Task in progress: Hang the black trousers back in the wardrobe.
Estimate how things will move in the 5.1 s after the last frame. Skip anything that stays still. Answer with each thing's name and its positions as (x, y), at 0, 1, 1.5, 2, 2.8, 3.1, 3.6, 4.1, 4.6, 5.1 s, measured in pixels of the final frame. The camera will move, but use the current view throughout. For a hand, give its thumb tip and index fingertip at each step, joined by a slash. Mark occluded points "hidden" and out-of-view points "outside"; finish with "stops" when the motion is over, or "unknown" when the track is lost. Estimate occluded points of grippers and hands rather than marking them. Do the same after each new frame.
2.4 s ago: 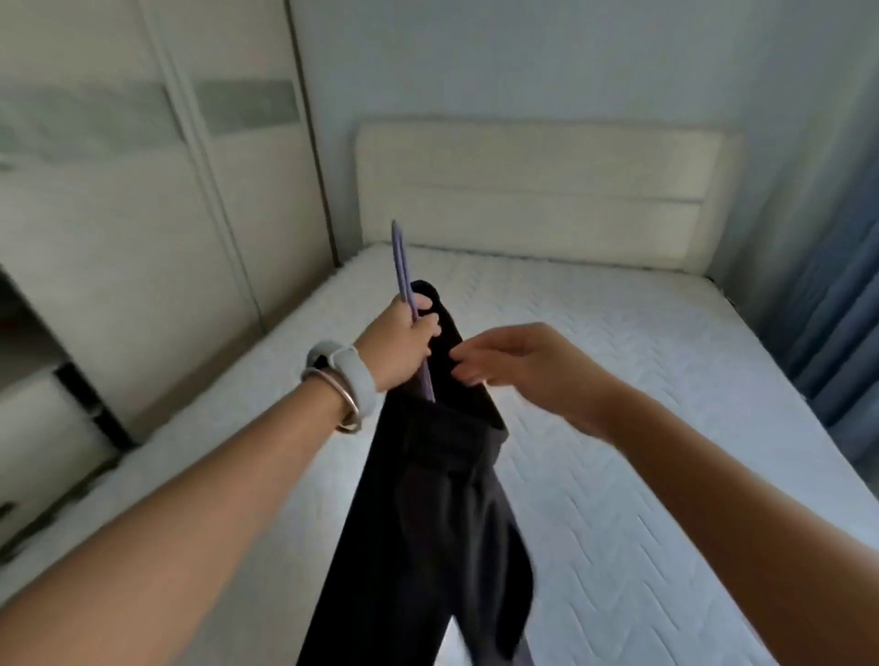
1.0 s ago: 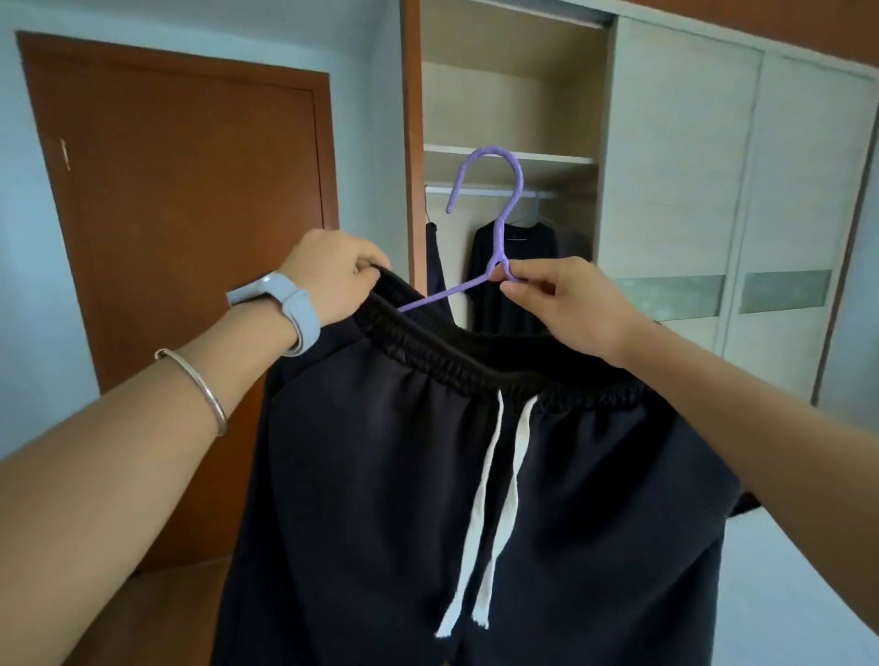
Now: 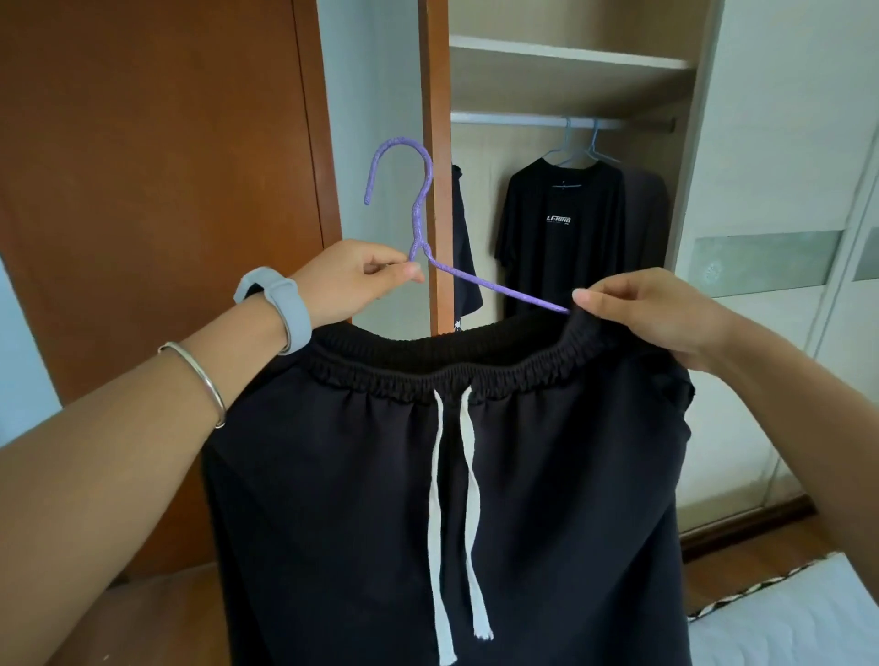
black drawstring trousers on purple hanger: (453, 488) (485, 413) (607, 363) (615, 302) (533, 222) (509, 211) (490, 226) (492, 224) (468, 226) (464, 250)
navy printed shorts on purple hanger: (464, 261) (464, 261) (464, 261) (464, 261) (464, 261) (464, 261) (464, 261) (469, 218) (449, 220) (441, 248)
left hand: (418, 260)/(425, 276) (450, 256)/(460, 248) (527, 291)/(530, 265) (535, 206)/(537, 192) (534, 151)/(538, 153) (518, 137)/(520, 136) (494, 150)/(496, 152) (462, 171)/(458, 172) (450, 166)/(444, 167) (453, 184)/(439, 162)
right hand: (569, 291)/(570, 323) (533, 267)/(552, 257) (648, 242)/(667, 237) (617, 200)/(636, 197) (550, 172)/(544, 172) (532, 156)/(524, 151) (511, 170)/(504, 169) (510, 173)/(503, 174) (478, 171)/(467, 162) (477, 181)/(477, 171)

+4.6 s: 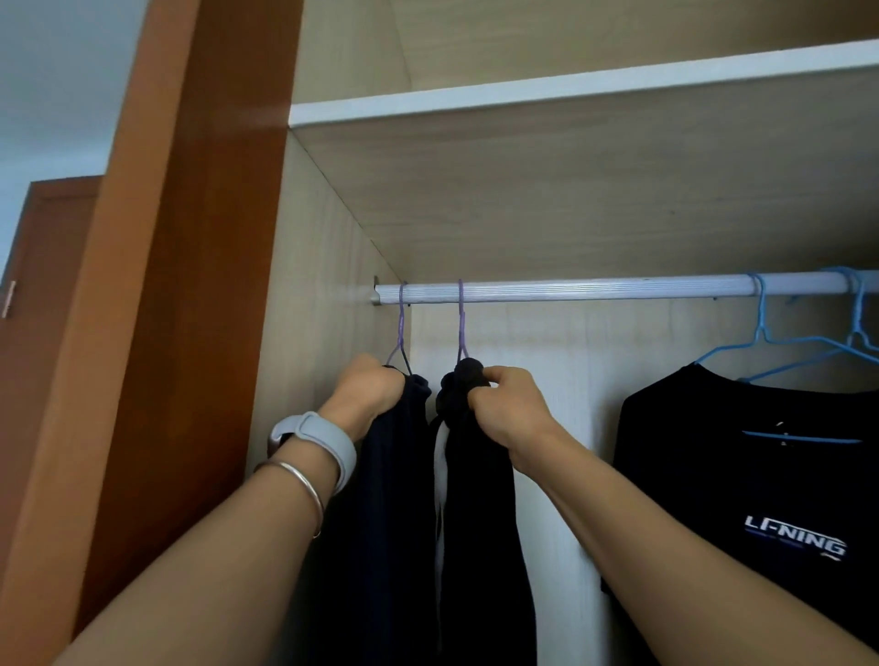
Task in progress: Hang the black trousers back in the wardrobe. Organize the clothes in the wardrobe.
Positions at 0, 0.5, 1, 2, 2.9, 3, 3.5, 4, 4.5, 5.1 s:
black drawstring trousers on purple hanger: (483, 529) (461, 604) outside (632, 528) (632, 528) (632, 528) (632, 528) (632, 528) (478, 525) (487, 521)
navy printed shorts on purple hanger: (385, 529) (360, 610) (371, 640) (356, 440) stops
black logo T-shirt on blue hanger: (769, 522) (769, 522) (769, 522) (769, 522) outside outside (779, 572) (582, 550) (585, 538) (531, 524)
grey T-shirt on blue hanger: outside outside outside outside outside outside outside (734, 546) (727, 539) (727, 539)
left hand: (401, 388)/(398, 389) (394, 432)/(374, 378) outside outside outside outside (702, 357)/(711, 357) (576, 361)/(587, 367) (485, 376)/(470, 383) (450, 385)/(443, 390)
right hand: (472, 400)/(457, 379) (450, 431)/(470, 400) outside outside outside outside (843, 391)/(843, 418) (703, 383)/(703, 405) (550, 365)/(568, 380) (521, 375)/(532, 405)

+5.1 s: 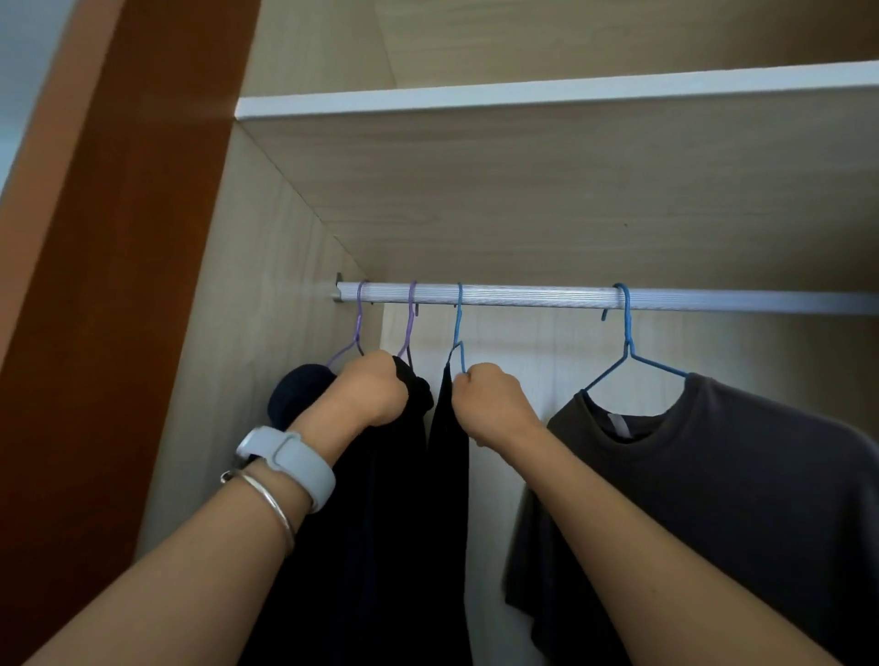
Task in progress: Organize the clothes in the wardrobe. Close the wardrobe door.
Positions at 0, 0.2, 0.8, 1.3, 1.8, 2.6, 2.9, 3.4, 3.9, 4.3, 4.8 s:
black drawstring trousers on purple hanger: (391, 515) (411, 565) (411, 565) (411, 565) (380, 574) (349, 543) (345, 610) (339, 637) outside stops
black logo T-shirt on blue hanger: (446, 522) (452, 534) (460, 533) (444, 550) (442, 536) (426, 558) (407, 576) (407, 576) (410, 638) outside outside
grey T-shirt on blue hanger: (714, 501) (685, 555) (573, 549) (524, 561) (532, 570) (585, 505) (563, 575) (483, 589) (509, 664) outside outside
left hand: (387, 382)/(385, 387) (462, 339)/(445, 350) (453, 388)/(450, 400) (448, 399)/(446, 404) (433, 363)/(417, 382) (343, 400)/(343, 403) (445, 396)/(412, 389) (413, 407)/(408, 375) outside outside unknown
right hand: (458, 376)/(463, 405) (590, 335)/(599, 346) (573, 391)/(576, 431) (535, 404)/(514, 403) (528, 377)/(536, 379) (406, 384)/(436, 402) (562, 397)/(587, 401) (506, 425)/(510, 401) outside outside unknown

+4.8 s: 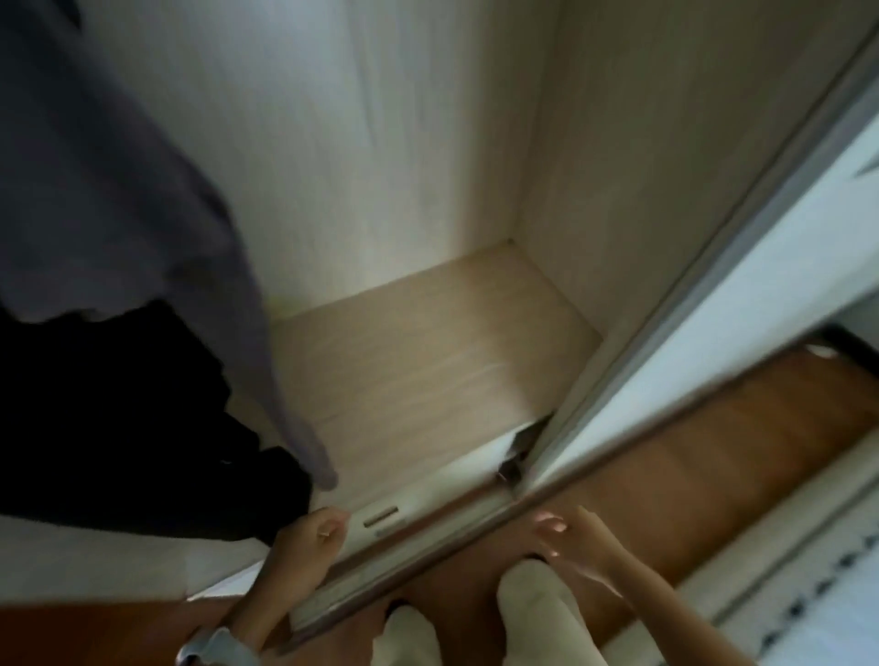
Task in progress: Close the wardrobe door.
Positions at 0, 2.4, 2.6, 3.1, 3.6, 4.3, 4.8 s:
white sliding wardrobe door: (755, 295) (766, 74) (658, 109) (348, 191) outside outside outside
left hand: (343, 527)/(353, 521) (612, 318)/(609, 261) (542, 359)/(438, 332) (284, 474)/(99, 486) outside outside outside
right hand: (532, 534)/(530, 529) (638, 276)/(704, 167) (547, 316)/(537, 221) (180, 417)/outside unknown

